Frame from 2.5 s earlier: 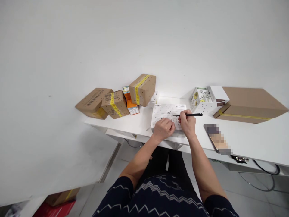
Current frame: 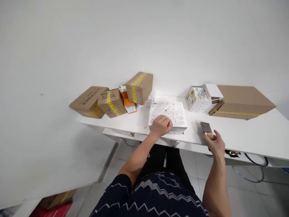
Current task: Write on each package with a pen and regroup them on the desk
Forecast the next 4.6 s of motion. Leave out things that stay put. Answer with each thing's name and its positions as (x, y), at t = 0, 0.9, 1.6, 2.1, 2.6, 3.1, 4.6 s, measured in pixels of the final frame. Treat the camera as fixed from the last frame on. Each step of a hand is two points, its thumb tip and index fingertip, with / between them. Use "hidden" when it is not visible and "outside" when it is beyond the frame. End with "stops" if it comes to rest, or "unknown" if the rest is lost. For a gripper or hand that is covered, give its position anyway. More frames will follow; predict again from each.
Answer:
smartphone with picture on its back: (208, 133) (167, 127) (166, 127) (166, 127) (179, 129) (210, 134) (212, 136)
large white patterned avocado box: (168, 116) (168, 116) (168, 116) (168, 116) (168, 116) (163, 110) (166, 96)
right hand: (205, 134)/(213, 130) (175, 121)/(159, 120) (173, 122)/(158, 120) (173, 121)/(158, 119) (187, 123)/(171, 120) (206, 133)/(212, 130) (193, 104)/(205, 99)

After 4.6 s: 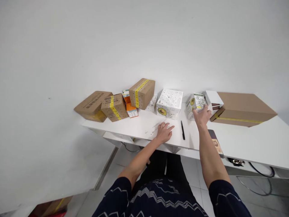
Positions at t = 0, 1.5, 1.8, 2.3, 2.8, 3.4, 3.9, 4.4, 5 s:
black pen: (183, 130) (183, 130) (183, 129) (186, 131) (191, 131) (195, 129) (197, 128) (194, 139) (189, 133)
slim avocado Super Meal box: (196, 106) (170, 131) (170, 132) (171, 130) (177, 124) (177, 124) (178, 125) (175, 131) (175, 132)
left hand: (171, 132)/(174, 127) (162, 133)/(160, 127) (162, 134)/(159, 127) (161, 129)/(163, 128) (166, 134)/(163, 124) (166, 118)/(163, 113) (167, 127)/(164, 117) (162, 135)/(161, 131) (165, 132)/(167, 132)
right hand: (194, 110)/(206, 105) (185, 139)/(184, 138) (183, 132)/(184, 127) (184, 132)/(182, 134) (186, 131)/(186, 128) (192, 128)/(189, 129) (189, 130)/(189, 127) (189, 141)/(186, 138) (183, 135)/(182, 132)

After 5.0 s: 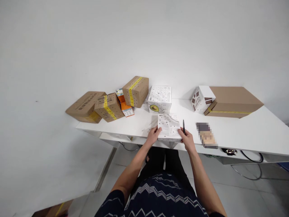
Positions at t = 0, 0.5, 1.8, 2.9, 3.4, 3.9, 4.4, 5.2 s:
black pen: (184, 128) (186, 129) (203, 130) (171, 113) (169, 114) (188, 115) (180, 128) (179, 131)
slim avocado Super Meal box: (169, 127) (170, 124) (166, 125) (164, 125) (164, 125) (167, 124) stops
left hand: (161, 128)/(163, 128) (160, 131)/(158, 122) (161, 128)/(160, 113) (157, 120)/(159, 114) stops
right hand: (179, 130)/(178, 128) (179, 131)/(180, 126) (210, 130)/(196, 124) (165, 117)/(165, 119) (164, 117)/(164, 119) (186, 112)/(183, 114) (179, 129)/(180, 129) (199, 133)/(208, 130)

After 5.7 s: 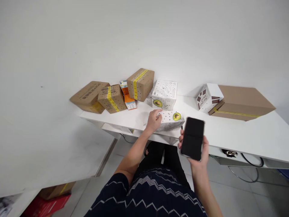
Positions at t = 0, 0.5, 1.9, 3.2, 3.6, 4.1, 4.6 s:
smartphone with picture on its back: (193, 139) (170, 134) (174, 132) (211, 130) stops
slim avocado Super Meal box: (170, 121) (170, 119) (165, 120) (168, 121) (148, 115) (145, 111) (143, 107)
chocolate Super Meal box: (209, 98) (209, 98) (209, 98) (209, 98) (209, 98) (209, 96) (207, 105)
left hand: (159, 115)/(163, 110) (160, 115)/(162, 111) (159, 115)/(162, 111) (159, 128)/(158, 111) (142, 123)/(138, 112) unknown
right hand: (201, 135)/(186, 128) (178, 128)/(162, 126) (182, 127)/(169, 123) (193, 125)/(193, 123) (190, 126)/(188, 126) (205, 97)/(217, 93) (219, 112)/(228, 108)

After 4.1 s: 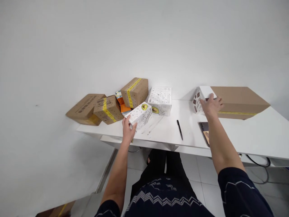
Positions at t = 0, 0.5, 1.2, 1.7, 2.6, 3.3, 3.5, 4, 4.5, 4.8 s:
chocolate Super Meal box: (203, 99) (201, 109) (166, 133) (165, 133) (166, 127) stops
right hand: (200, 100)/(211, 95) (215, 115)/(223, 111) (179, 141)/(180, 139) (185, 141)/(179, 138) (176, 137)/(174, 136) (176, 139)/(175, 136) (178, 138)/(176, 134) (177, 135)/(174, 135) (180, 134)/(177, 135) (180, 131)/(183, 131)

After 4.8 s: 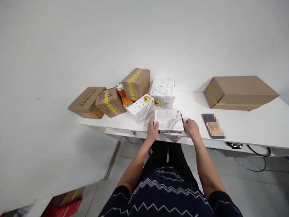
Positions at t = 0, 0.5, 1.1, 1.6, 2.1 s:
black pen: (183, 121) (203, 116) (186, 116) (183, 115) (182, 115)
left hand: (157, 121)/(153, 117) (170, 130)/(168, 125) (172, 128)/(173, 123) stops
right hand: (183, 122)/(186, 122) (199, 117)/(201, 118) (178, 115)/(178, 117) (178, 115)/(176, 118) (177, 116)/(177, 119)

